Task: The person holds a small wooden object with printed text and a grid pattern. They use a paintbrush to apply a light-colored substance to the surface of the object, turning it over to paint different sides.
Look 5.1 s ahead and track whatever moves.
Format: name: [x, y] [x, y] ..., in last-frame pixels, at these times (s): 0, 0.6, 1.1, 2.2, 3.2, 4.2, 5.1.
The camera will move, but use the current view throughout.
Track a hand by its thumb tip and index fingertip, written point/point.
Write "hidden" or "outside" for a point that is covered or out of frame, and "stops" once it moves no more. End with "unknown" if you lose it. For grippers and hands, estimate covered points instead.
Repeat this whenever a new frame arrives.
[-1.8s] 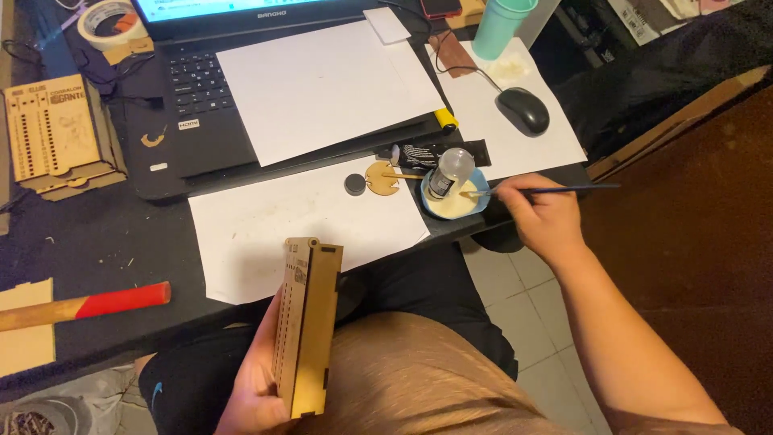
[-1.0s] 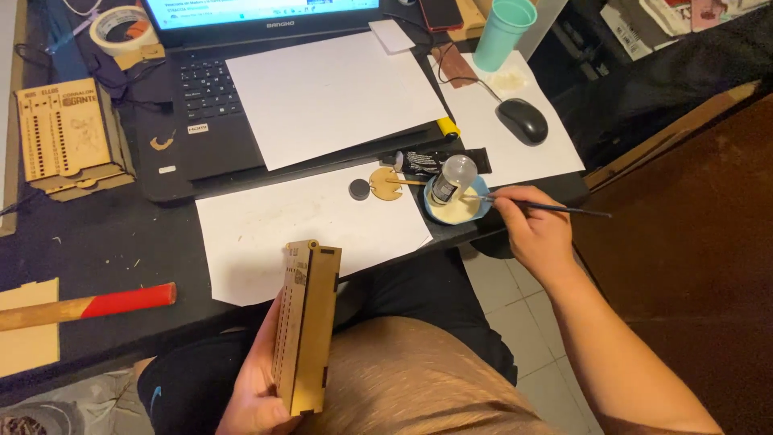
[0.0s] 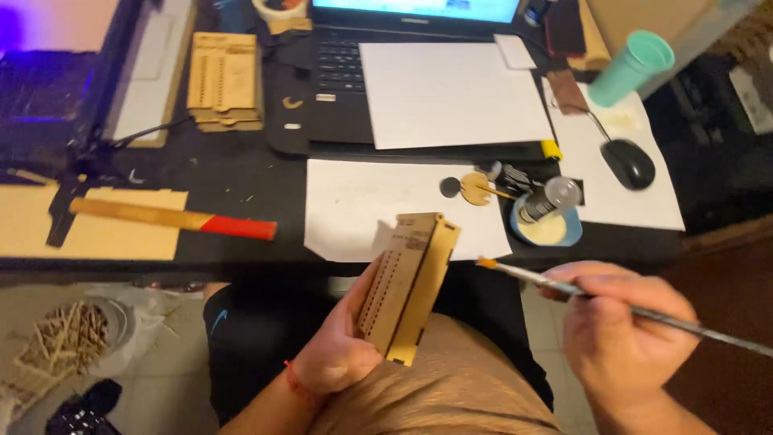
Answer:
engraved wooden box: [408, 288] [381, 295] [391, 294] [395, 287] [392, 287] [404, 291] [403, 301]
black-handled paintbrush: [622, 307] [551, 351] [520, 385] [515, 386] [514, 350] [517, 399] [609, 302]
left hand: [385, 357]/[393, 255] [345, 366]/[391, 250] [353, 366]/[395, 253] [358, 359]/[393, 249] [352, 362]/[394, 247] [362, 363]/[394, 251] [365, 375]/[393, 255]
right hand: [603, 292]/[593, 286] [510, 349]/[500, 335] [482, 384]/[475, 372] [468, 366]/[472, 356] [479, 360]/[471, 353] [504, 409]/[489, 399] [565, 297]/[573, 280]

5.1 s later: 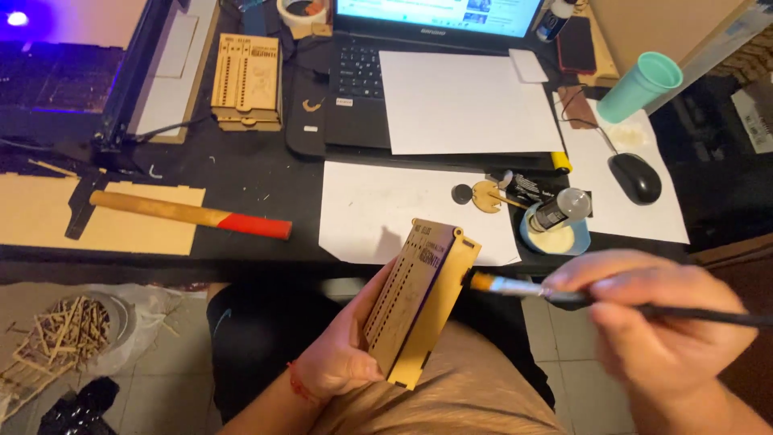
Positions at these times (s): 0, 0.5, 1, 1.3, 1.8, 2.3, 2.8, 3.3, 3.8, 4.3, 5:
black-handled paintbrush: [628, 307] [636, 282] [588, 393] [616, 364] [629, 317] [588, 297] [519, 424] [545, 314] [515, 415] [540, 360] [618, 271]
left hand: [383, 373]/[408, 258] [389, 386]/[413, 267] [391, 383]/[415, 267] [394, 385]/[416, 265] [393, 380]/[419, 263] [383, 378]/[415, 264] [382, 366]/[419, 257] [376, 366]/[417, 254] [370, 361]/[416, 250] [371, 359]/[415, 247] [373, 371]/[422, 261]
right hand: [584, 301]/[592, 285] [589, 266]/[595, 266] [530, 373]/[548, 360] [545, 343]/[557, 327] [544, 289]/[555, 293] [552, 301]/[561, 299] [488, 405]/[488, 386] [523, 337]/[549, 321] [482, 408]/[480, 397] [506, 369]/[500, 356] [582, 259]/[589, 261]

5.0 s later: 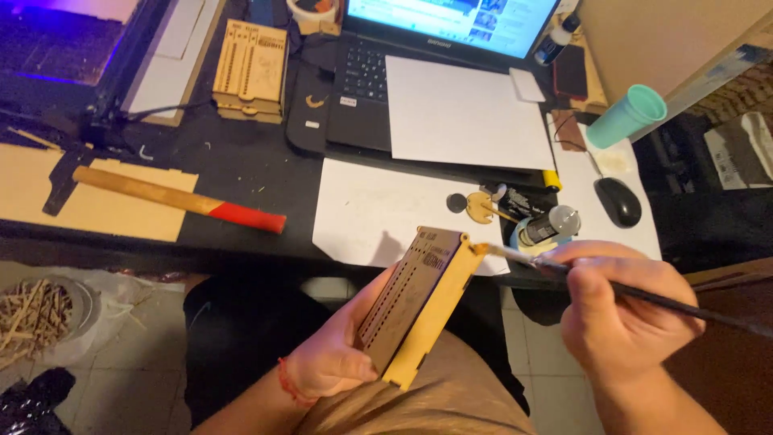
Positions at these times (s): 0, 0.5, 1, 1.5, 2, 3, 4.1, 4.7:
engraved wooden box: [420, 304] [423, 318] [422, 318] [426, 323] [429, 328] [429, 324] [419, 270] [443, 286]
black-handled paintbrush: [616, 288] [644, 322] [643, 352] [657, 289] [664, 256] [656, 321] [613, 390] [557, 338]
left hand: [373, 372]/[422, 265] [375, 380]/[419, 269] [375, 389]/[417, 274] [371, 387]/[416, 278] [375, 393]/[420, 280] [376, 394]/[418, 280] [377, 350]/[417, 252] [428, 372]/[409, 233]
right hand: [583, 273]/[588, 276] [590, 303]/[595, 297] [589, 326]/[588, 316] [606, 290]/[609, 282] [612, 262]/[615, 252] [609, 318]/[608, 309] [642, 405]/[633, 383] [544, 337]/[527, 317]

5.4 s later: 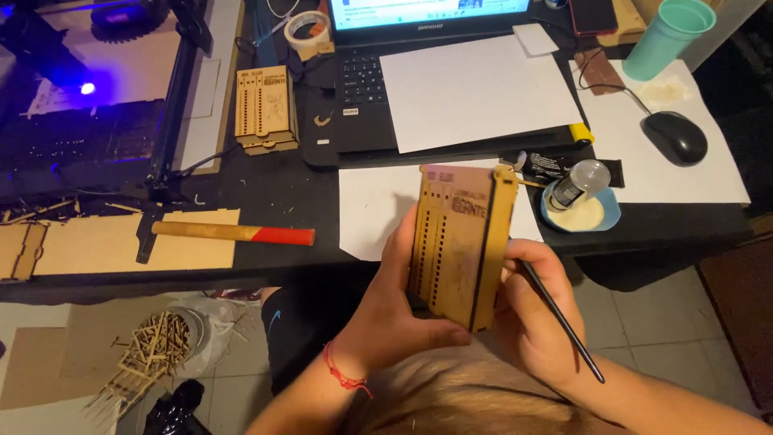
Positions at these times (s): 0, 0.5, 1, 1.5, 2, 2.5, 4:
engraved wooden box: [461, 245] [455, 256] [440, 291] [396, 264] [399, 265] [426, 264] [424, 264]
black-handled paintbrush: [537, 284] [513, 294] [501, 306] [540, 305] outside [681, 220] [584, 247]
left hand: [471, 335]/[428, 201] [445, 319]/[423, 219] [436, 380]/[406, 226] [324, 259]/[368, 201] [330, 259]/[389, 207] [358, 256]/[414, 207] [440, 326]/[411, 213]
right hand: [514, 276]/[502, 256] [490, 300]/[488, 286] [487, 324]/[479, 313] [529, 331]/[512, 310] [746, 261]/[704, 241] [645, 212]/[634, 212] [586, 241]/[582, 238]

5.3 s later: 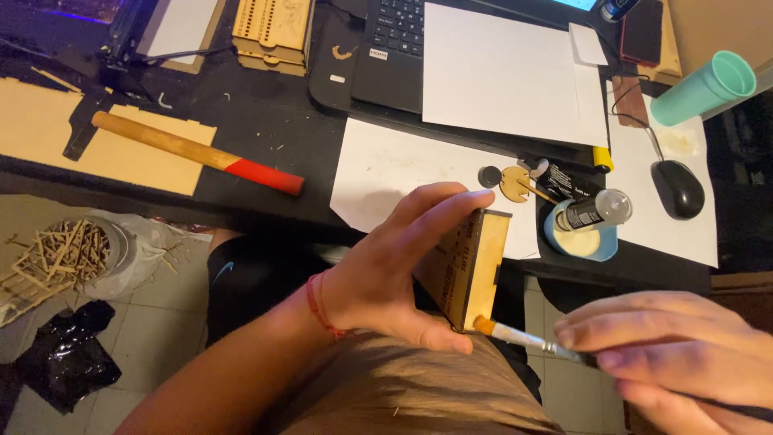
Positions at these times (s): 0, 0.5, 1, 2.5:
engraved wooden box: [469, 268] [471, 272] [471, 274] [469, 294]
black-handled paintbrush: [628, 372] [625, 343] [639, 348] [663, 322]
left hand: [465, 352]/[481, 199] [464, 358]/[486, 202] [463, 360]/[486, 205] [465, 380]/[488, 225]
right hand: [627, 371]/[602, 360] [624, 350]/[594, 332] [646, 354]/[617, 335] [619, 325]/[615, 309]

